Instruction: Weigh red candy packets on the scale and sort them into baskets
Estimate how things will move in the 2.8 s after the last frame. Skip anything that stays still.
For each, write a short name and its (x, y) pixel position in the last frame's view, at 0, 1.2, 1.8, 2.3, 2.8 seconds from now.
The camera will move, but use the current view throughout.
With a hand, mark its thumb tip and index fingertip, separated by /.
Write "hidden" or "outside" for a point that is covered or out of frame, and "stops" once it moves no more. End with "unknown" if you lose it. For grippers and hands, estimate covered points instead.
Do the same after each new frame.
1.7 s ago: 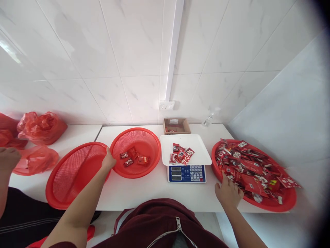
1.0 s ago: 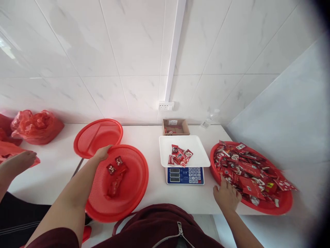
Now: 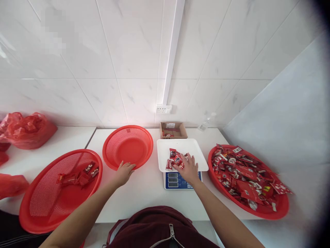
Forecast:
red plastic basket: (128, 147) (134, 155) stops
bunch of red candy packets: (177, 160) (186, 148) (155, 161) (139, 164) (141, 162)
left hand: (134, 170)/(137, 168) (162, 167)/(162, 163) (151, 156)/(153, 157) (138, 161)/(130, 159) (137, 165)/(136, 163)
right hand: (175, 164)/(181, 155) (185, 144)/(188, 145) (161, 166)/(159, 154) (186, 153)/(184, 151) (176, 152)/(174, 151)

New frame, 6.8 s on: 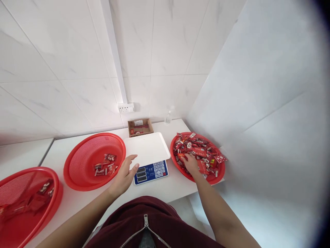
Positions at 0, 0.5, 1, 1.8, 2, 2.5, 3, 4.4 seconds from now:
bunch of small red and orange candy packets: (182, 157) (155, 150) (151, 154) stops
white candy packet: hidden hidden hidden hidden hidden (186, 149) (157, 146) (158, 149)
left hand: (136, 164)/(137, 156) (132, 168)/(134, 166) (122, 174)/(123, 167) (118, 175)/(118, 168) (119, 175)/(120, 168) (121, 175)/(122, 168) (114, 181)/(116, 172) (119, 183)/(121, 174)
right hand: (183, 156)/(183, 156) (156, 150)/(156, 151) (173, 151)/(174, 146) (189, 170)/(194, 164) (199, 168)/(198, 164) (187, 146)/(191, 144) (156, 145)/(157, 141) (158, 152)/(156, 146)

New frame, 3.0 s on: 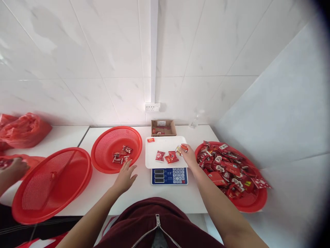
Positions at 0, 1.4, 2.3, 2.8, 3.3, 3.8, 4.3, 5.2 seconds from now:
red plastic basket: (52, 185) (52, 185) (52, 185) (52, 185) (52, 185) (53, 185) (57, 169) (103, 136)
red plastic basket: (117, 149) (117, 149) (117, 149) (117, 149) (117, 149) (117, 149) (114, 171) (84, 191)
bunch of small red and orange candy packets: (172, 157) (172, 157) (161, 156) (162, 157) (163, 156) (163, 156) (163, 156) (161, 153)
white candy packet: (180, 149) (180, 153) (226, 171) stops
left hand: (135, 174)/(137, 167) (139, 178)/(141, 169) (131, 182)/(133, 169) (132, 182)/(133, 169) (116, 162)/(107, 156) (104, 164)/(88, 159) (92, 163)/(90, 150) (101, 159)/(108, 150)
right hand: (179, 148)/(180, 145) (179, 156)/(178, 150) (158, 162)/(163, 149) (166, 159)/(167, 149) (187, 180)/(186, 173) (183, 180)/(182, 174) (183, 181)/(181, 175) (154, 161)/(157, 151)

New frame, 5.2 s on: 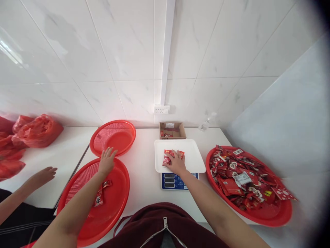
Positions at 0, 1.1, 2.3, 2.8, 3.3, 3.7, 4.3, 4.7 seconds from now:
bunch of small red and orange candy packets: (171, 156) (127, 137) (114, 138) stops
bunch of red and white candy packets: hidden hidden hidden hidden (254, 190) (246, 167) (187, 159) (181, 160)
left hand: (111, 160)/(118, 151) (122, 135)/(131, 135) (135, 144)/(138, 142) (153, 158)/(154, 156) (155, 168)/(157, 166) (160, 170)/(162, 168) (161, 169)/(163, 169) (171, 169)/(172, 170)
right hand: (164, 164)/(167, 154) (175, 162)/(175, 155) (186, 171)/(183, 163) (228, 191)/(239, 184) (253, 192)/(253, 188) (239, 168)/(246, 164) (189, 156)/(193, 154) (187, 155)/(191, 153)

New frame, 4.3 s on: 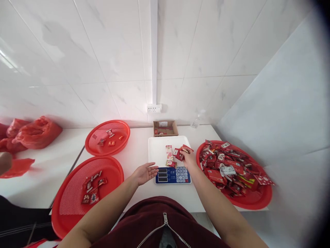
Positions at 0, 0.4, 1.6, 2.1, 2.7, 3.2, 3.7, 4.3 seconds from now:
bunch of red and white candy packets: (179, 154) (173, 156) (171, 157) (171, 157) (171, 157) (171, 157) (165, 155) (165, 159)
red and yellow snack packet: (186, 149) (183, 147) (162, 179) (151, 175) (156, 166) (143, 179) (136, 178) (145, 178)
left hand: (153, 164)/(155, 164) (162, 163)/(164, 164) (162, 167)/(164, 166) (152, 169)/(154, 167) (161, 162)/(159, 160) (149, 174)/(147, 172) (141, 171)/(140, 170) (146, 177)/(142, 165)
right hand: (180, 151)/(184, 149) (178, 150)/(181, 148) (161, 177)/(159, 176) (173, 167)/(172, 163) (177, 164)/(177, 162) (181, 163)/(180, 160) (158, 157)/(158, 152) (166, 156)/(164, 153)

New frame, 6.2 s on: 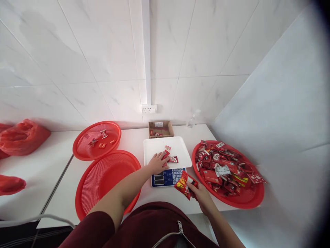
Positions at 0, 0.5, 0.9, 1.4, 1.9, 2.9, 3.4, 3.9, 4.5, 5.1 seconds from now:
bunch of red and white candy packets: (164, 157) (158, 155) (154, 163) (138, 196) stops
red and yellow snack packet: (186, 185) (187, 187) (182, 184) (186, 187) (179, 175) (167, 157) stops
handful of red candy packets: hidden hidden hidden hidden hidden hidden hidden (228, 176) (201, 155) (178, 154)
left hand: (170, 168)/(171, 158) (160, 156)/(162, 155) (137, 167)/(137, 163) (171, 161)/(174, 157) (139, 163)/(143, 161) (133, 158)/(127, 152) (148, 168)/(145, 159) (150, 173)/(148, 165) (155, 177)/(154, 168) (147, 180)/(147, 171)
right hand: (186, 180)/(186, 185) (187, 183)/(188, 188) (182, 180)/(181, 180) (187, 183)/(188, 189) (179, 172)/(179, 173) (210, 181)/(223, 170) unknown

